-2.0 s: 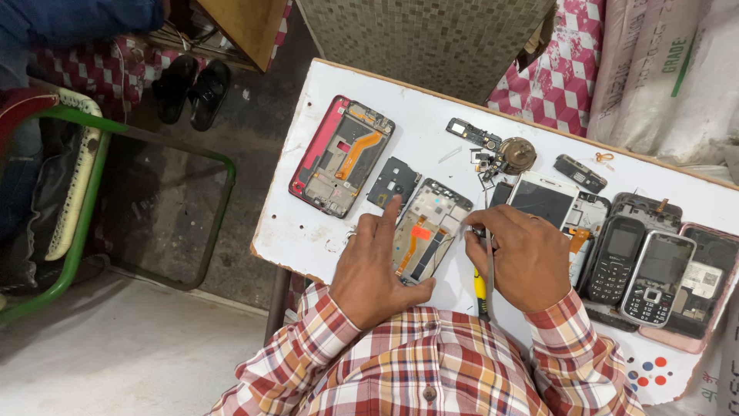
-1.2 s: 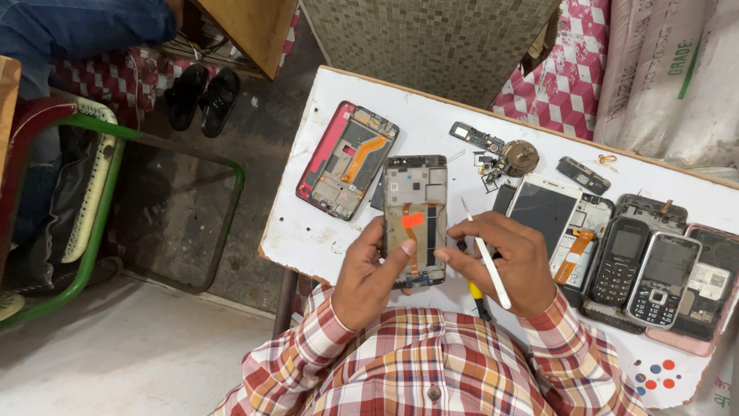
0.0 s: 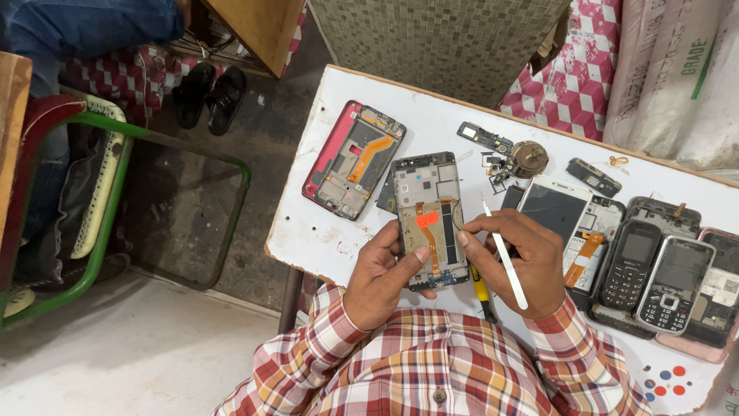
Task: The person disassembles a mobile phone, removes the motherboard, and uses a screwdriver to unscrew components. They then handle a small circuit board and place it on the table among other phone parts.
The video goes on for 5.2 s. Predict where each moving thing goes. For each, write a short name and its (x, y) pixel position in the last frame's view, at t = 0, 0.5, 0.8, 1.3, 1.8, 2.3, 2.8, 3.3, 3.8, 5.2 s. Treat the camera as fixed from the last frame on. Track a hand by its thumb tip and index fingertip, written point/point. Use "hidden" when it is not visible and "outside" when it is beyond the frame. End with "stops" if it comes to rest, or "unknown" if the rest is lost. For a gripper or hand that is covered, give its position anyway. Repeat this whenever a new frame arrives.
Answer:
opened phone chassis with orange sticker: (431, 221) (457, 245) (447, 262) (449, 235) (453, 234) (460, 240) (458, 236) (440, 244) (418, 257) (406, 237)
metal tweezers: (505, 257) (507, 249) (507, 258) (520, 257) (520, 245) (525, 242) (531, 246) (516, 257) (507, 250) (482, 278)
left hand: (422, 250)/(431, 225) (417, 258)/(429, 241) (406, 252)/(418, 258) (422, 251)/(432, 229) (410, 242)/(438, 232) (425, 257)/(447, 241) (413, 246)/(433, 233) (421, 245)/(426, 228) (406, 233)/(418, 227) (394, 222)/(401, 225)
right hand: (464, 238)/(468, 226) (473, 253)/(469, 226) (463, 261)/(468, 237) (477, 237)/(479, 230) (482, 223)/(479, 220) (487, 219)/(477, 215) (489, 225)/(487, 225) (468, 242)/(470, 244) (470, 233)/(466, 235) (443, 279)/(441, 268)

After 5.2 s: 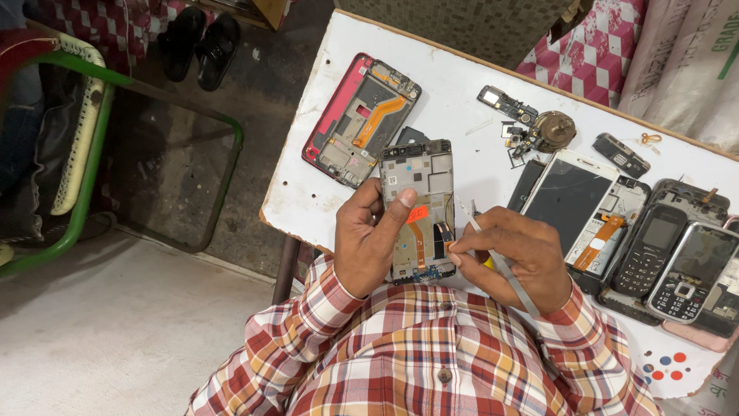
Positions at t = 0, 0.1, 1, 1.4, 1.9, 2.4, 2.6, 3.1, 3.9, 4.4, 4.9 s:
opened phone chassis with orange sticker: (419, 213) (421, 212) (430, 218) (410, 194) (445, 162) (424, 153) (410, 148) (425, 173) (428, 215) (412, 205) (406, 187)
metal tweezers: (499, 260) (499, 262) (518, 234) (505, 249) (534, 241) (531, 231) (530, 236) (530, 238) (563, 247) (541, 250) (524, 238)
left hand: (408, 195)/(414, 199) (407, 199)/(415, 197) (414, 200)/(425, 194) (391, 178)/(401, 170) (433, 223)/(436, 171) (433, 223)/(421, 182) (431, 220)/(416, 180) (455, 248)/(443, 208) (390, 205)/(396, 196) (357, 188)/(383, 183) (413, 201)/(421, 189)
right hand: (456, 258)/(454, 247) (455, 261)/(454, 250) (471, 219)/(478, 198) (455, 239)/(455, 242) (485, 216)/(483, 236) (494, 211)/(494, 202) (484, 219)/(492, 203) (488, 222)/(474, 217) (519, 212)/(499, 234) (490, 225)/(484, 249) (484, 219)/(479, 213)

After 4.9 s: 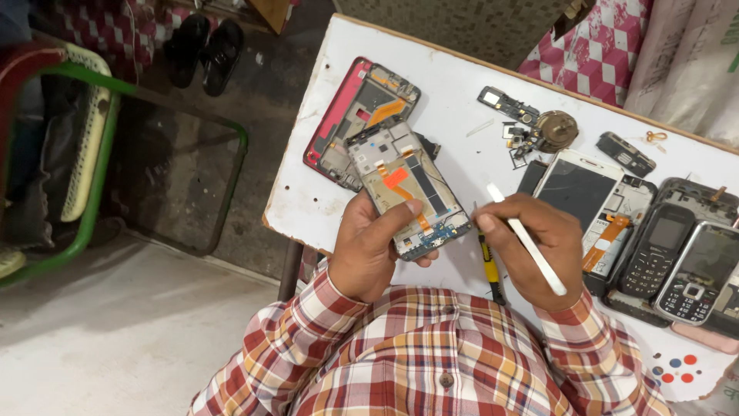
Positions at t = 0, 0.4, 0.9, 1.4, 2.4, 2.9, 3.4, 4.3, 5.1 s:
opened phone chassis with orange sticker: (406, 188) (408, 184) (419, 191) (430, 201) (438, 209) (440, 212) (447, 203) (438, 194) (432, 193)
metal tweezers: (525, 239) (609, 238) (564, 212) stops
left hand: (414, 203)/(421, 191) (413, 198)/(420, 184) (427, 221)/(433, 199) (437, 232)/(444, 206) (444, 236)/(451, 219) (442, 234)/(453, 219) (446, 232)/(454, 212) (448, 236)/(453, 211) (447, 233)/(449, 206)
right hand: (485, 220)/(480, 214) (591, 221)/(592, 192) (520, 263)/(522, 254) (457, 282)/(449, 272) (459, 282)/(457, 273) (478, 286)/(488, 275) (499, 272)/(510, 253) (505, 269)/(509, 249) (492, 263)/(502, 243)

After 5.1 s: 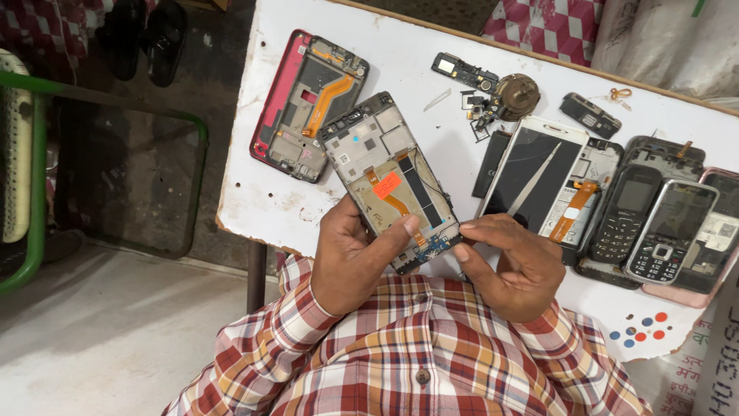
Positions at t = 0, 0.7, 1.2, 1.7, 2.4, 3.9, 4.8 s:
opened phone chassis with orange sticker: (390, 183) (393, 204) (427, 250) (447, 297) (398, 233) (392, 194) (368, 193)
yellow and black screwdriver: (465, 260) (465, 260) (465, 260) (465, 260) (465, 260) hidden (459, 229)
left hand: (408, 224)/(409, 195) (416, 234)/(419, 213) (442, 248)/(433, 224) (455, 276)/(484, 249) (434, 239)/(440, 202) (404, 208)/(427, 196) (369, 201)/(389, 144)
right hand: (459, 248)/(467, 227) (486, 237)/(493, 221) (481, 230)/(491, 201) (488, 227)/(496, 204) (473, 220)/(486, 197) (466, 234)/(479, 204) (451, 233)/(463, 210)

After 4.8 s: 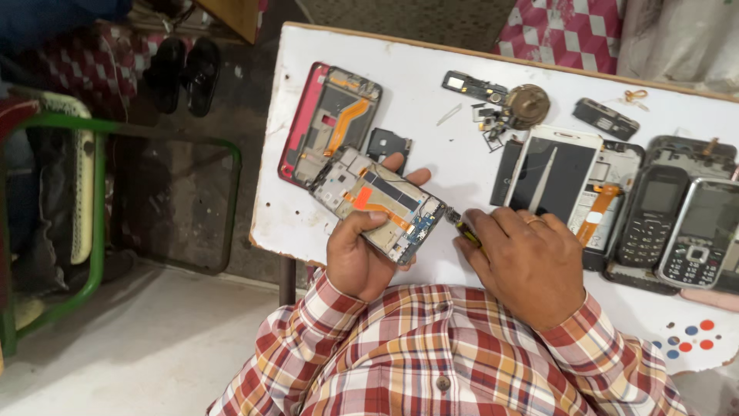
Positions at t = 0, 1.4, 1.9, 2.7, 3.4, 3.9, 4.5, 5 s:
opened phone chassis with orange sticker: (378, 205) (369, 210) (351, 218) (349, 217) (343, 229) (353, 225) (350, 223) (378, 220)
yellow and black screwdriver: (471, 236) (546, 332) (499, 352) (490, 342) (528, 319) (490, 350) (522, 314) (504, 362)
left hand: (377, 213)/(397, 158) (370, 199)/(389, 160) (380, 212)/(371, 161) (385, 216)/(368, 174) (383, 230)/(361, 175) (409, 222)/(397, 189) (380, 220)/(375, 180) (345, 191)/(399, 181)
right hand: (461, 241)/(472, 217) (478, 305)/(492, 287) (447, 304)/(454, 298) (441, 294)/(447, 280) (457, 295)/(462, 277) (438, 293)/(445, 284) (454, 294)/(463, 276) (443, 313)/(447, 303)

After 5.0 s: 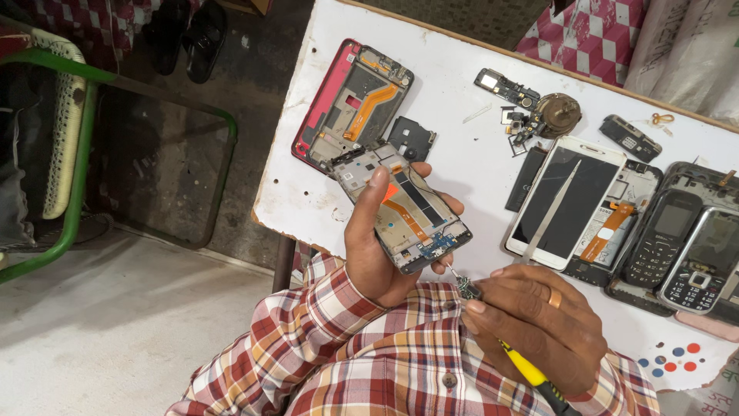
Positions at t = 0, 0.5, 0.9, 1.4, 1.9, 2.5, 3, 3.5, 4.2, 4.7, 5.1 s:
yellow and black screwdriver: (520, 362) (520, 357) (515, 355) (508, 355) (543, 317) (554, 305) (536, 339) (535, 339) (529, 362) (522, 363) (542, 331)
left hand: (371, 172)/(425, 168) (372, 169)/(434, 170) (380, 172)/(433, 172) (377, 172)/(430, 172) (391, 178)/(437, 176) (404, 181)/(449, 179) (375, 166)/(442, 172) (375, 165)/(441, 170) (377, 174)/(449, 168) (375, 173)/(444, 166) (384, 183)/(440, 164)
right hand: (462, 307)/(474, 297) (457, 305)/(468, 296) (455, 310)/(466, 294) (460, 306)/(455, 294) (479, 302)/(483, 283) (489, 301)/(490, 285) (472, 309)/(487, 289) (471, 309)/(483, 290) (464, 329)/(477, 311) (469, 339)/(467, 306) (479, 304)/(486, 288)

